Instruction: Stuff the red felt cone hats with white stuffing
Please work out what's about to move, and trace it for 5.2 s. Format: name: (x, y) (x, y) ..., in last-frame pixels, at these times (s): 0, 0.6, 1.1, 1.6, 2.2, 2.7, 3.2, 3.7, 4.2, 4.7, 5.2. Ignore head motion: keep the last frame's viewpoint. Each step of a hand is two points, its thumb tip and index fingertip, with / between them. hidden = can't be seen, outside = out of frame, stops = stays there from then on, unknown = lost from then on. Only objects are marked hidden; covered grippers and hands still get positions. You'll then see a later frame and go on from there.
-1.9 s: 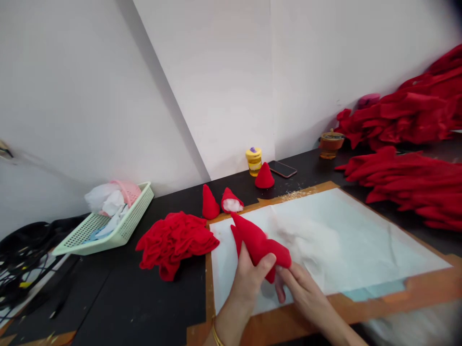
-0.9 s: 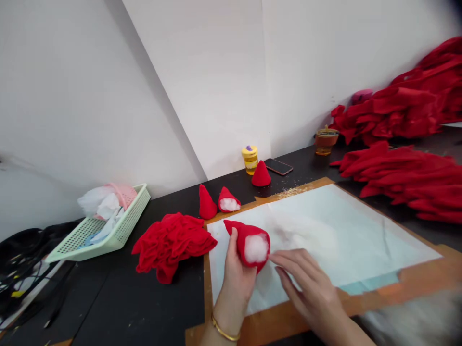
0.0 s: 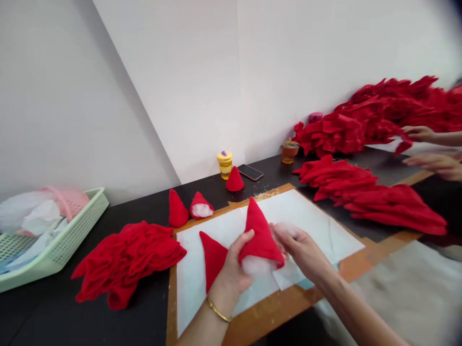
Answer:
red felt cone hat: (258, 238) (253, 224) (247, 234) (231, 240) (228, 240) (223, 243) (231, 247) (230, 243) (225, 246) (235, 252) (234, 252)
tuft of white stuffing: (284, 232) (306, 234) (263, 255) (240, 250) (239, 253) hidden hidden hidden hidden hidden hidden
left hand: (253, 229)/(264, 227) (247, 215)/(250, 215) (245, 230)/(248, 227) (225, 233)/(231, 229) (227, 235)/(232, 233) (231, 243)/(226, 233) (247, 255)/(231, 237) (231, 246)/(235, 236) unknown
right hand: (276, 229)/(272, 241) (300, 233)/(306, 225) (270, 241)/(259, 247) (264, 267)/(245, 253) (258, 269)/(242, 253) (262, 246)/(255, 255) (253, 241)/(246, 252) (244, 257)/(235, 258) (242, 267)/(226, 255) (252, 248)/(248, 267) (249, 263)/(243, 259)

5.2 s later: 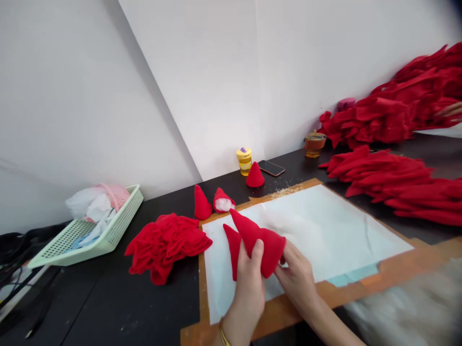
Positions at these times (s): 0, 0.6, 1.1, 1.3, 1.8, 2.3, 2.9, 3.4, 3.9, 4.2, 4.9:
red felt cone hat: (259, 242) (278, 233) (253, 228) (253, 227) (259, 236) (257, 228) (252, 237) (251, 242) (257, 247) (241, 240) (261, 248)
left hand: (258, 239)/(251, 227) (263, 245)/(267, 237) (257, 232)/(251, 227) (256, 231)/(249, 225) (256, 235)/(260, 227) (258, 233)/(256, 227) (247, 226)/(247, 225) (255, 234)/(250, 230) (267, 247)/(256, 235) (251, 242)/(245, 231) (261, 243)/(256, 227)
right hand: (275, 253)/(269, 248) (284, 250)/(284, 263) (281, 231)/(274, 221) (259, 232)/(262, 243) (263, 233)/(255, 235) (261, 233)/(258, 238) (269, 249)/(263, 229) (275, 251)/(269, 237) (275, 249)/(269, 237) (280, 244)/(275, 229) (260, 247)/(254, 243)

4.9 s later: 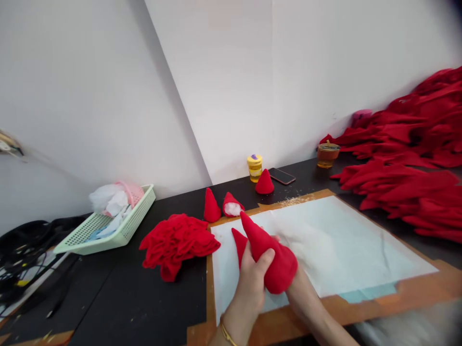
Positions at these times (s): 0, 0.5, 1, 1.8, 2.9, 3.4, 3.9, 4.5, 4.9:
red felt cone hat: (270, 253) (267, 242) (269, 232) (278, 232) (276, 245) (272, 254) (270, 246) (278, 241) (269, 242)
left hand: (270, 247)/(265, 232) (252, 234)/(253, 224) (273, 243)/(256, 225) (279, 247)/(262, 226) (276, 251)/(266, 232) (274, 247)/(268, 242) (269, 250)/(257, 233) (260, 254)/(256, 238) (277, 238)/(260, 222)
right hand: (268, 252)/(262, 247) (278, 252)/(276, 237) (284, 242)/(278, 232) (286, 247)/(285, 233) (282, 260)/(283, 253) (278, 272)/(279, 266) (281, 265)/(281, 261) (283, 250)/(289, 246) (278, 254)/(276, 244)

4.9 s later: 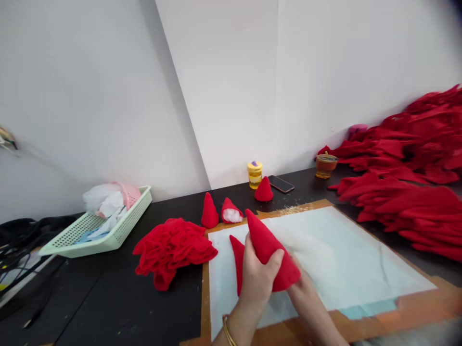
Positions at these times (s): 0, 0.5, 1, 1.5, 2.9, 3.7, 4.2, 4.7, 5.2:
red felt cone hat: (271, 252) (278, 248) (271, 253) (266, 259) (261, 267) (252, 260) (255, 262) (238, 249) (290, 259)
large clump of white stuffing: (312, 258) (312, 258) (312, 258) (312, 258) (312, 258) (312, 258) (312, 258) (312, 258) (324, 262)
left hand: (280, 248)/(262, 231) (276, 255)/(260, 234) (269, 254)/(257, 230) (247, 238)/(249, 232) (271, 254)/(255, 242) (239, 243)/(248, 238) (249, 245)/(254, 251) (229, 236)/(232, 233) (286, 237)/(299, 239)
right hand: (280, 266)/(278, 254) (283, 274)/(280, 256) (282, 262)/(277, 252) (271, 268)/(269, 285) (266, 282)/(252, 277) (279, 301)/(262, 287) (271, 286)/(259, 287) (324, 265)/(320, 259) (316, 248)/(313, 257)

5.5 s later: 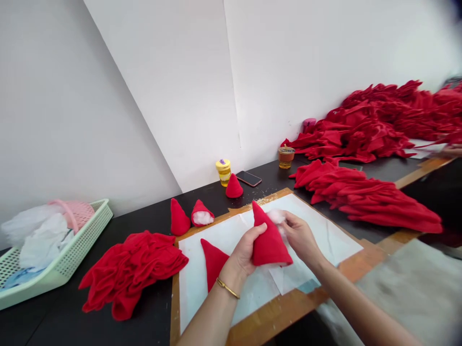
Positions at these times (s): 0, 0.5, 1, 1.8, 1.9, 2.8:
red felt cone hat: (269, 240) (238, 224) (245, 232) (251, 248) (247, 250) (232, 245)
tuft of white stuffing: (276, 217) (287, 217) (253, 239) (262, 273) (255, 270) hidden
large clump of white stuffing: (278, 228) (268, 216) (260, 210) stops
left hand: (264, 225)/(267, 230) (230, 210)/(235, 211) (235, 218)/(244, 219) (253, 241)/(250, 239) (248, 242)/(245, 239) (244, 247)/(229, 232)
right hand: (274, 219)/(271, 219) (288, 221)/(291, 213) (263, 241)/(252, 239) (265, 245)/(273, 261) (262, 249)/(268, 255) (245, 275)/(235, 260)

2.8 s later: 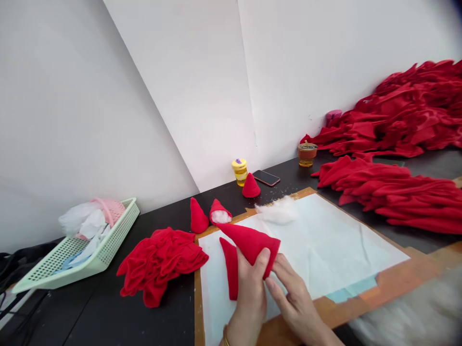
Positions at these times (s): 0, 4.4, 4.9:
right hand: (268, 275)/(257, 259) (221, 212)/(223, 201) (226, 223)/(214, 215)

